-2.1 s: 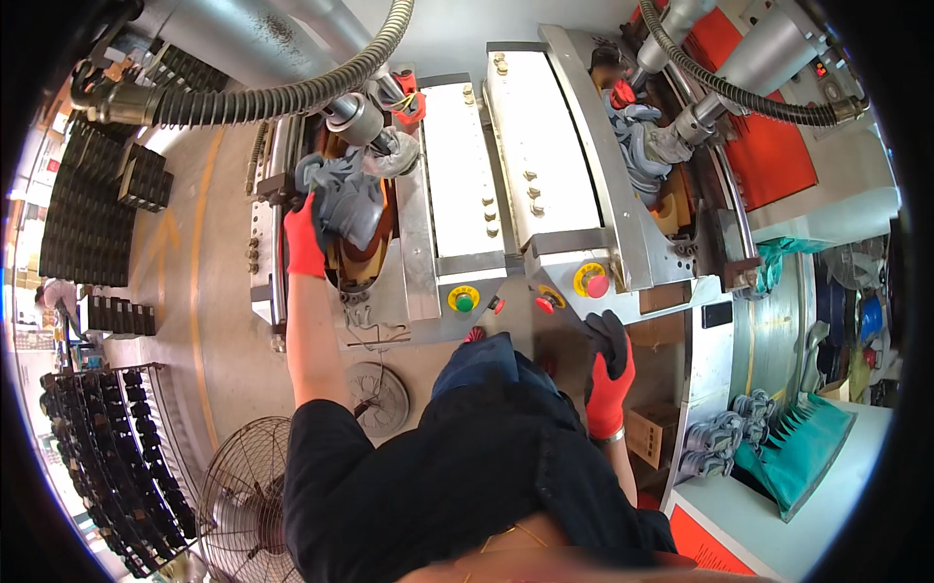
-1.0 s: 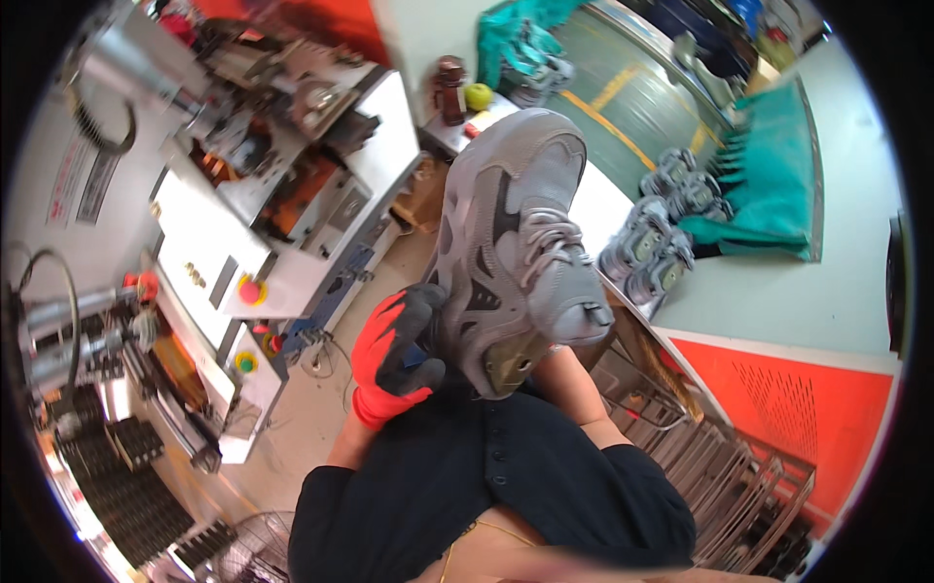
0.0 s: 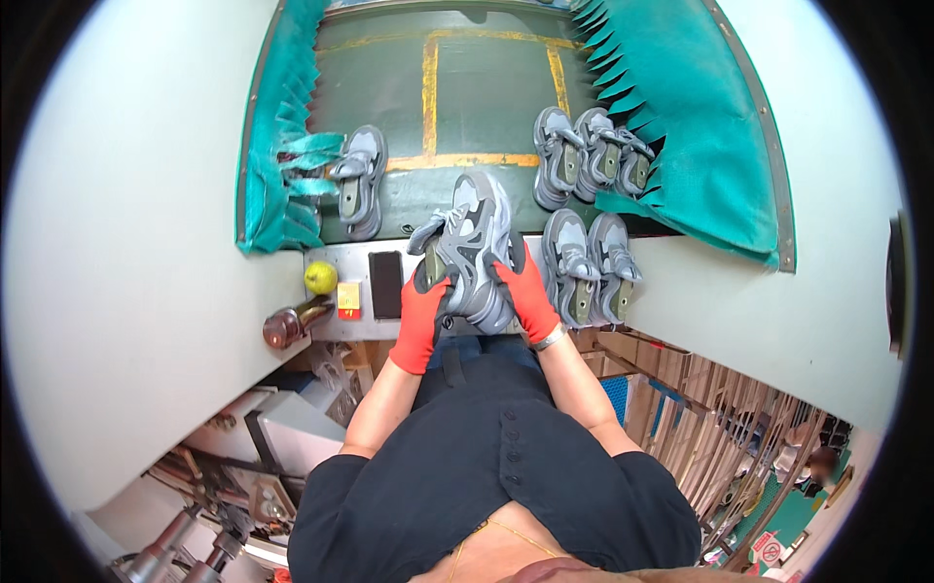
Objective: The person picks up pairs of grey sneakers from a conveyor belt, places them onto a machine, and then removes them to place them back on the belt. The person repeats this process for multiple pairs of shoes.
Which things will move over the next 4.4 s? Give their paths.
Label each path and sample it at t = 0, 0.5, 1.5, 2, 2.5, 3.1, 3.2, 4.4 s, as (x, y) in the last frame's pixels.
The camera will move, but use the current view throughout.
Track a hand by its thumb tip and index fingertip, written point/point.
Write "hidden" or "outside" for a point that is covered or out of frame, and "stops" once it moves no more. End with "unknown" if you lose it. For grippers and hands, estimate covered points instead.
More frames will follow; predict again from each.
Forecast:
grey sneaker: (474, 248) (525, 155) stops
grey sneaker: (360, 179) (360, 179) (486, 249) (484, 263) (489, 257) (486, 256) (485, 256) outside
left hand: (451, 280)/(442, 258) (498, 182)/(479, 163) (483, 308)/(459, 268) (472, 284)/(471, 240) (485, 281)/(477, 272) (488, 312)/(480, 271) (486, 314)/(476, 272) outside
right hand: (491, 264)/(503, 232) (511, 213)/(518, 184) (491, 288)/(494, 252) (487, 294)/(495, 262) (504, 258)/(507, 246) (525, 303)/(541, 272) (550, 306)/(578, 280) (532, 296)/(561, 267)

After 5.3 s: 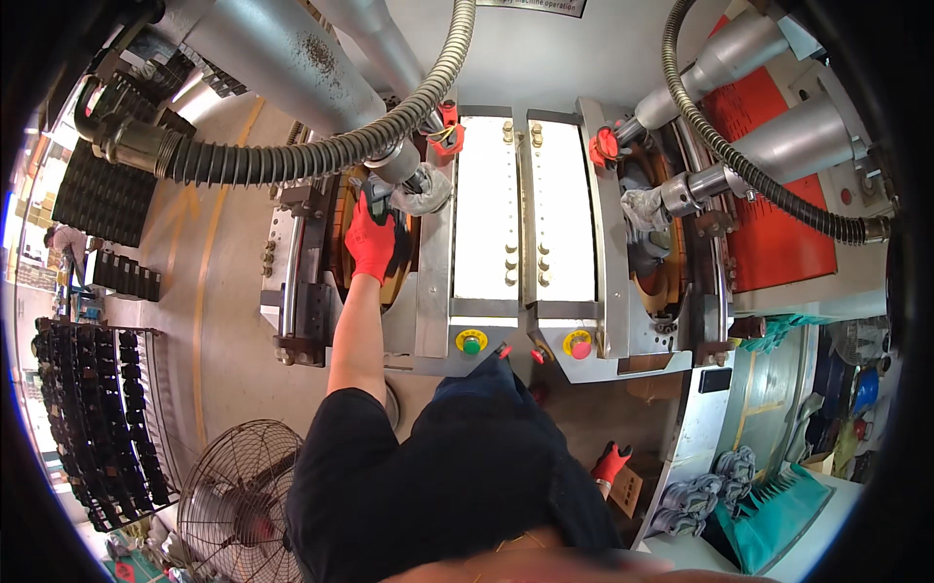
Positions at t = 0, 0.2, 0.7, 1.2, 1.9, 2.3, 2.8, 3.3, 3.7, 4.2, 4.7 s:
grey sneaker: (648, 226) (648, 226) (648, 226) (645, 239) (640, 221) (666, 290) (672, 462) (718, 485) (720, 465) (729, 452) (727, 447)
grey sneaker: hidden hidden hidden hidden hidden hidden hidden (772, 353) (772, 353) (772, 353) (754, 342)
left hand: (390, 213)/(365, 186) (391, 207)/(364, 181) (400, 206)/(362, 183) (516, 328)/(495, 287) (523, 377)/(496, 357) (513, 415)/(507, 388) (654, 473)/(666, 427) (712, 481)/(714, 466) (707, 442)/(705, 448) (738, 417)/(737, 408) (732, 344)/(739, 319)
right hand: (613, 442)/(630, 441) (606, 437)/(621, 433) (624, 399)/(638, 390) (652, 271)/(670, 253) (659, 202)/(669, 195) (701, 308)/(693, 294) (692, 507)/(699, 476) (706, 546)/(717, 519) (728, 523)/(743, 501) (733, 471)/(734, 468) (724, 450)/(726, 465)

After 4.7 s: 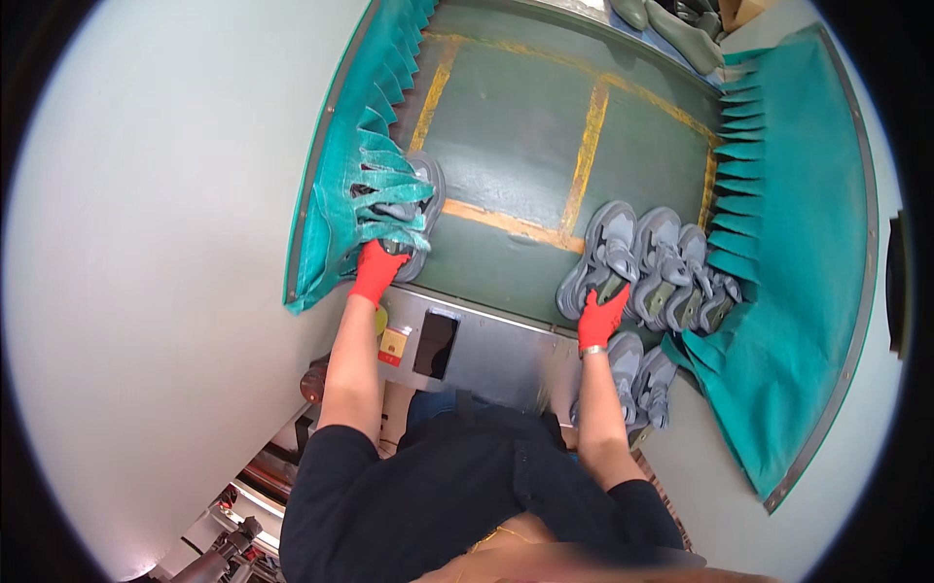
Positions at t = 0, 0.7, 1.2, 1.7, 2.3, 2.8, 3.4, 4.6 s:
grey sneaker: (286, 571) (286, 571) (286, 571) (286, 571) (286, 571) (286, 571) (286, 571) (283, 543)
grey sneaker: (601, 259) (612, 250) (627, 259) stops
grey sneaker: (409, 216) (544, 323) (549, 378) (533, 406) (333, 582) (261, 499) (252, 478) (245, 512)
left hand: (409, 255)/(377, 225) (528, 368)/(511, 320) (533, 404)/(535, 376) (493, 432)/(486, 407) (405, 511)/(394, 491) (355, 560)/(345, 543) (340, 533)/(332, 521) (295, 534)/(288, 540)
right hand: (593, 289)/(627, 279) (596, 300)/(625, 278) (538, 419)/(558, 389) (566, 400)/(589, 369) (381, 563)/(351, 536) (253, 464)/(233, 452) (264, 455)/(241, 436) (365, 569)/(347, 566)

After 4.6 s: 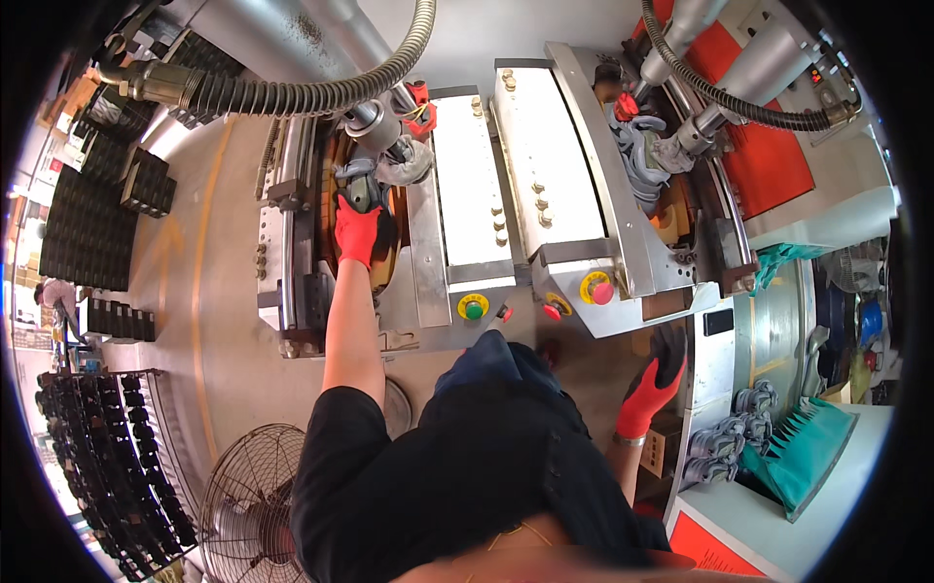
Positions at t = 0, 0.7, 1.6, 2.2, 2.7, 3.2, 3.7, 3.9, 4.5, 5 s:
grey sneaker: (360, 182) (408, 313) (754, 420) (767, 371) (756, 378) (753, 381) stops
grey sneaker: hidden hidden hidden hidden (789, 291) (789, 291) (771, 284) (776, 288) (771, 374) (765, 375)
left hand: (376, 205)/(339, 192) (385, 360)/(357, 326) (737, 441)/(767, 416) (758, 372)/(761, 352) (757, 378)/(756, 361) (760, 352)/(765, 334) (742, 289)/(754, 259) (746, 293)/(762, 264) (730, 391)/(743, 384) (732, 366)/(741, 361)
right hand: (655, 357)/(680, 329) (561, 369)/(565, 318) (726, 424)/(726, 404) (765, 385)/(763, 385) (748, 404)/(747, 414) (741, 396)/(741, 405) (741, 397)/(743, 405) (739, 396)/(740, 404) (736, 393)/(743, 389) (735, 385)/(746, 379)

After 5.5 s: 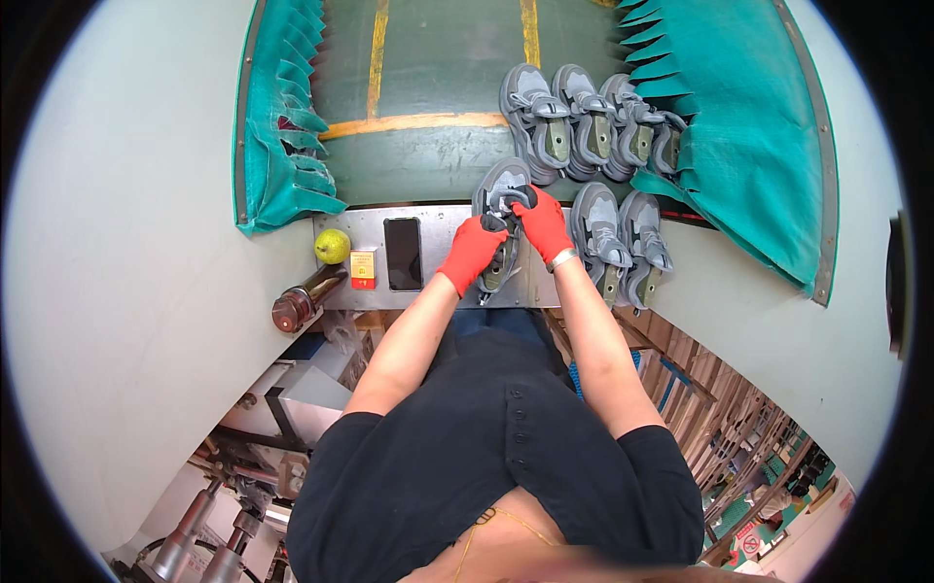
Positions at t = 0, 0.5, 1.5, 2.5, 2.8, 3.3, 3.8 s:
grey sneaker: (498, 222) (495, 221) (475, 442) (384, 582) (350, 554) (335, 544) (338, 559)
left hand: (504, 228)/(498, 237) (534, 290)/(528, 267) (484, 398)/(436, 375) (389, 575)/(378, 579) (344, 555)/(336, 558) (336, 529)/(329, 539) (354, 537)/(345, 550)
right hand: (512, 204)/(514, 195) (529, 244)/(509, 212) (525, 340)/(500, 319) (403, 566)/(390, 556) (403, 557)/(387, 543) (404, 540)/(388, 526) (400, 542)/(384, 531)

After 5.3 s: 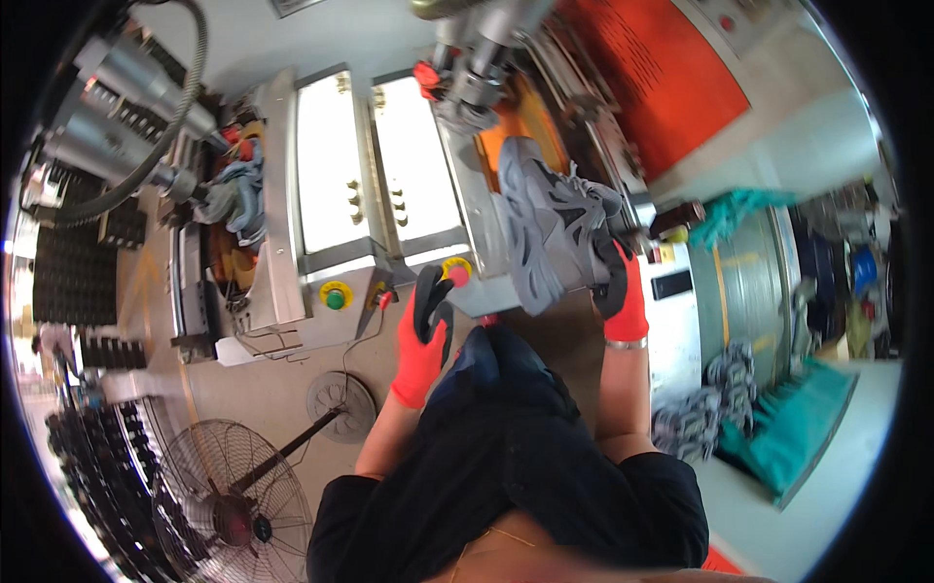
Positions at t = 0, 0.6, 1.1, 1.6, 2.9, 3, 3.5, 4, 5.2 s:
grey sneaker: (558, 222) (669, 346) (746, 335) (735, 312) (725, 337) stops
grey sneaker: hidden hidden hidden hidden (699, 218) (706, 231) (711, 322) (700, 348) (685, 349)
left hand: (446, 311)/(434, 273) (639, 364)/(638, 309) (748, 310)/(753, 326) (755, 313)/(752, 321) (689, 233)/(692, 191) (699, 244)/(701, 203) (702, 337)/(710, 302) (707, 340)/(704, 336) (677, 369)/(696, 341)
right hand: (594, 261)/(592, 227) (694, 418)/(695, 367) (750, 416)/(756, 384) (780, 369)/(778, 350) (719, 340)/(729, 353) (724, 339)/(734, 351) (703, 339)/(707, 339) (694, 370)/(696, 369) (665, 378)/(669, 370)

